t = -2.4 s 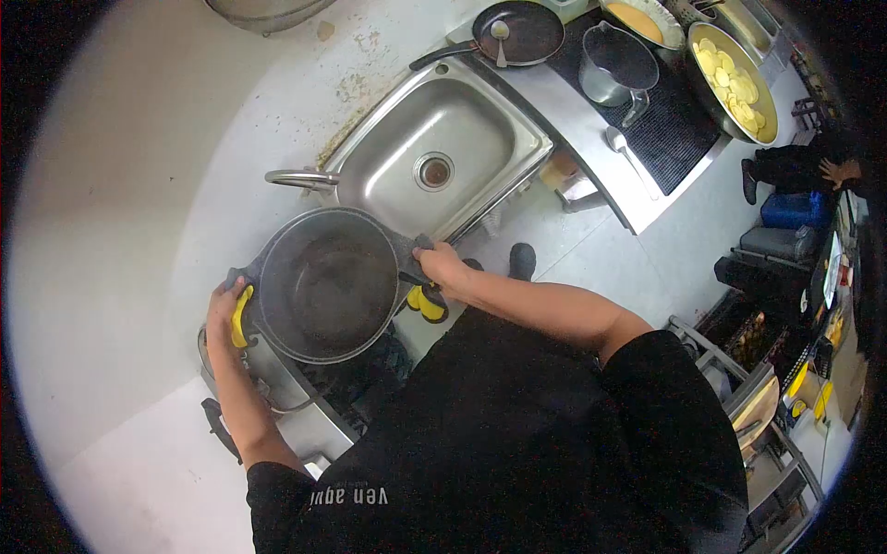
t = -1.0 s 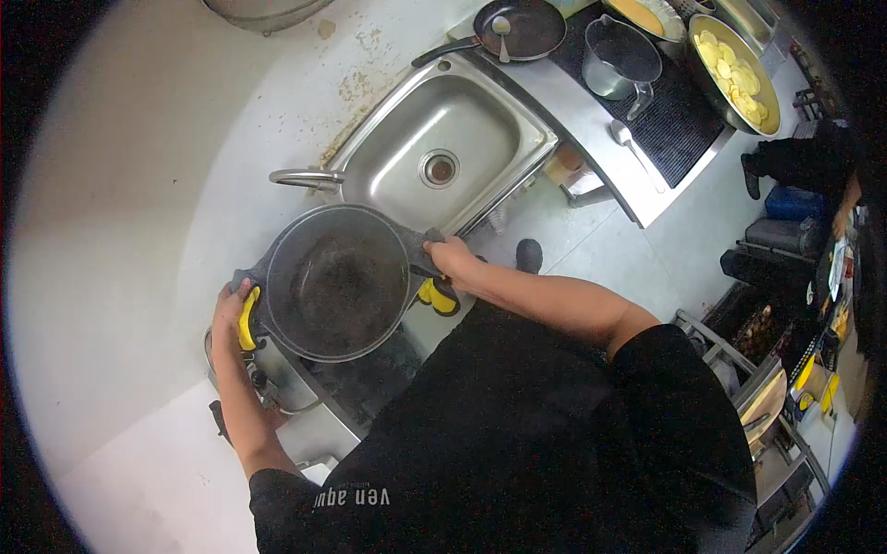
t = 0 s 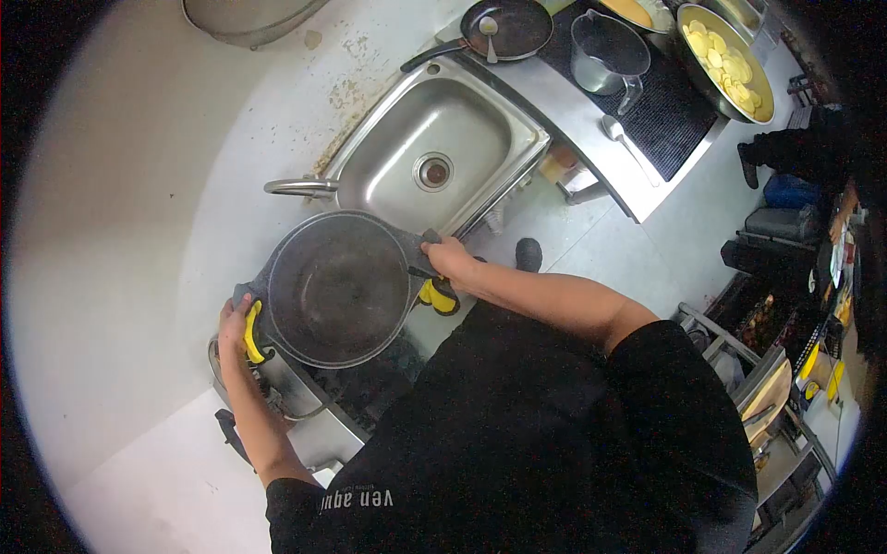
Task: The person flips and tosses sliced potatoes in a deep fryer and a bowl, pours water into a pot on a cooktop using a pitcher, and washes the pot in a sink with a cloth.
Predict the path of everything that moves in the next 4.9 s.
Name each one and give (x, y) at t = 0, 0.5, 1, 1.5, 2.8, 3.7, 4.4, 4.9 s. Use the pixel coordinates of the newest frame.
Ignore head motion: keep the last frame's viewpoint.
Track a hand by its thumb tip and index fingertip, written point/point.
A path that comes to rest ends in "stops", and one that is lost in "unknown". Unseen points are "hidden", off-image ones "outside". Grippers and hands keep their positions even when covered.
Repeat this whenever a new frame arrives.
large dark cooking pot: (338, 288) (338, 289) (337, 289) (337, 290) (344, 259) stops
grey and yellow cloth: (252, 324) (250, 323) (249, 322) (247, 322) (284, 315) stops
grey and yellow cloth: (437, 283) (436, 283) (437, 283) (435, 285) (471, 110) (550, 98) (550, 98) (502, 124)
left hand: (249, 294)/(248, 295) (247, 293)/(234, 298) (246, 291)/(238, 293) (245, 290)/(235, 293) (270, 291)/(273, 296) stops
right hand: (420, 244)/(422, 250) (423, 246)/(422, 256) (421, 247)/(420, 250) (421, 248)/(420, 253) (472, 116)/(472, 94) (312, 176)/(308, 181) (350, 123)/(345, 121) (505, 128)/(499, 110)

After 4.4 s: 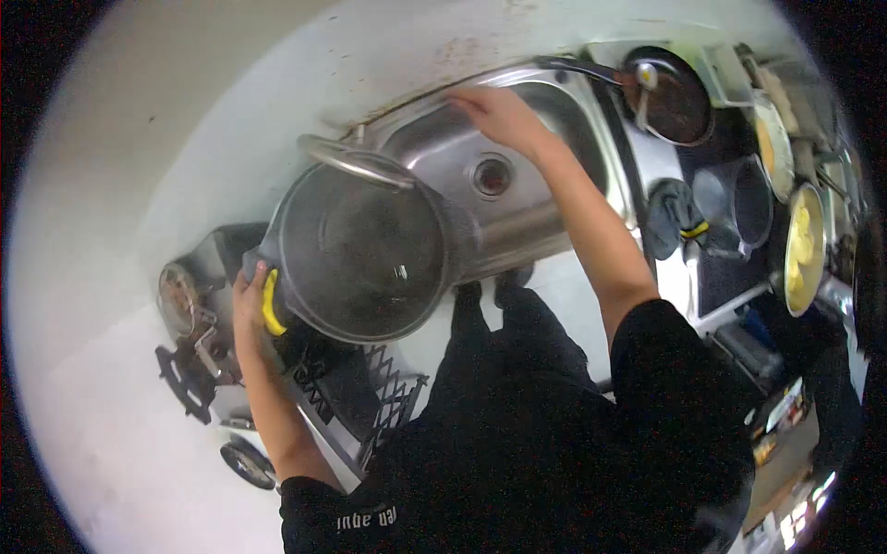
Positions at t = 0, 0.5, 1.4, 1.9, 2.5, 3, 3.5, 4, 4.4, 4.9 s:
large dark cooking pot: (363, 249) (365, 245) (539, 320) (758, 394) (804, 341) (813, 317) (813, 312) (819, 317) (816, 321) (745, 355)
grey and yellow cloth: (268, 294) (268, 291) (398, 324) (644, 382) (723, 351) (729, 330) (724, 331) (724, 332) (731, 330) (595, 357)
grey and yellow cloth: (674, 216) (629, 221) (679, 316) (842, 372) hidden hidden hidden hidden hidden hidden
left hand: (259, 262)/(258, 261) (262, 261)/(264, 257) (403, 286)/(406, 273) (685, 345)/(680, 342) (751, 300)/(748, 312) (749, 280)/(751, 298) (740, 283)/(747, 299) (743, 287)/(748, 303) (752, 283)/(756, 300) (638, 320)/(600, 286)
right hand: (458, 102)/(448, 91) (624, 219)/(628, 196) (682, 303)/(676, 294) (844, 367)/(839, 359) unknown

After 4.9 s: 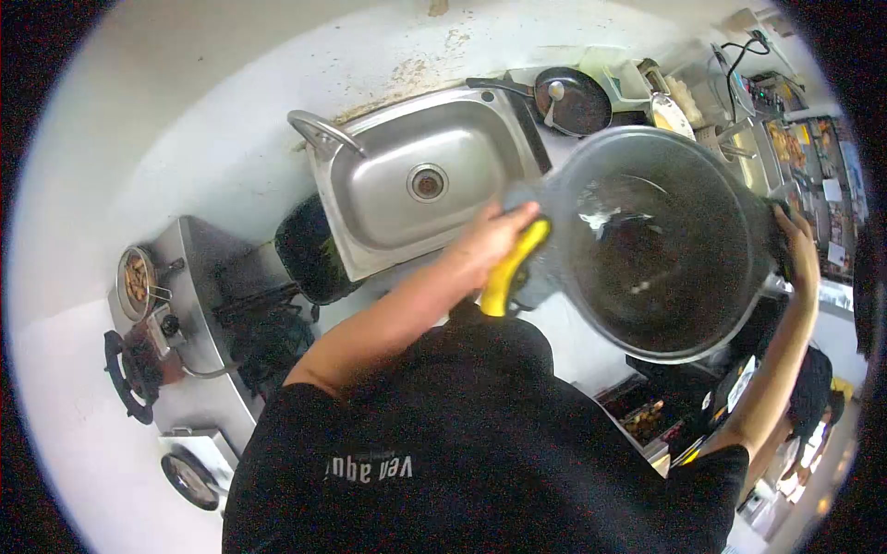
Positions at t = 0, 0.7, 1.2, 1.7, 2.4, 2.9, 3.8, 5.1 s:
large dark cooking pot: (656, 244) (344, 226) (331, 212) (328, 218) (328, 219) (330, 218) stops
grey and yellow cloth: (518, 258) (258, 281) (246, 274) (244, 274) (242, 274) (242, 272) stops
grey and yellow cloth: (780, 235) (446, 191) (531, 139) (549, 170) (547, 153) (575, 158) (575, 158) (507, 188)
left hand: (541, 202)/(514, 209) (252, 243)/(253, 244) (239, 238)/(240, 241) stops
right hand: (778, 205)/(769, 208) (435, 158)/(439, 161) (529, 149)/(532, 127) (522, 147)/(514, 138) (548, 147)/(544, 133) (329, 136)/(311, 135) (356, 135)/(353, 134) (528, 189)/(530, 164)

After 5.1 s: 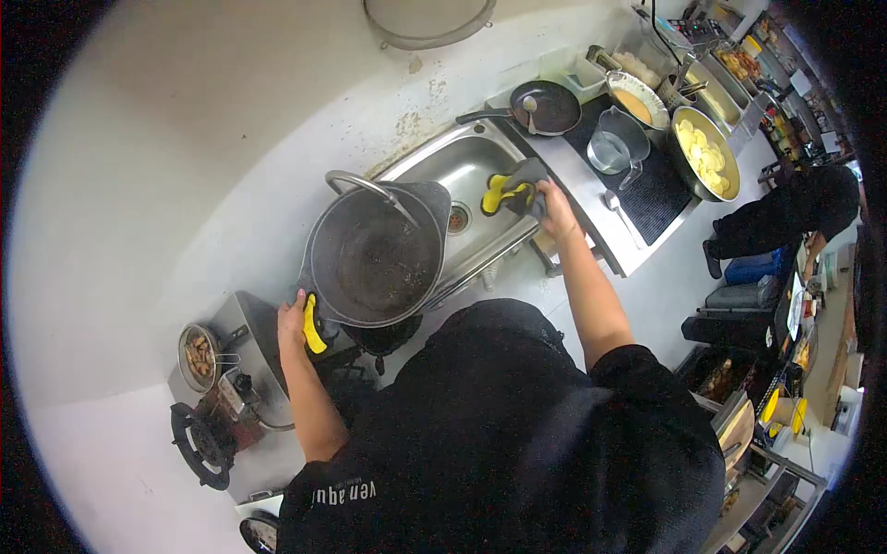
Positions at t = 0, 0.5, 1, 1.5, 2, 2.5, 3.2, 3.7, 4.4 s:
grey and yellow cloth: (516, 190) (507, 191) (519, 211) (521, 234) (519, 226) (506, 223) (507, 184) (456, 186) (459, 194)
right hand: (532, 185)/(528, 166) (523, 180)/(511, 176) (525, 215)/(526, 193) (524, 238)/(521, 219) (517, 228)/(515, 209) (511, 225)/(507, 207) (517, 185)/(514, 161) (457, 183)/(448, 163) (461, 191)/(455, 169)

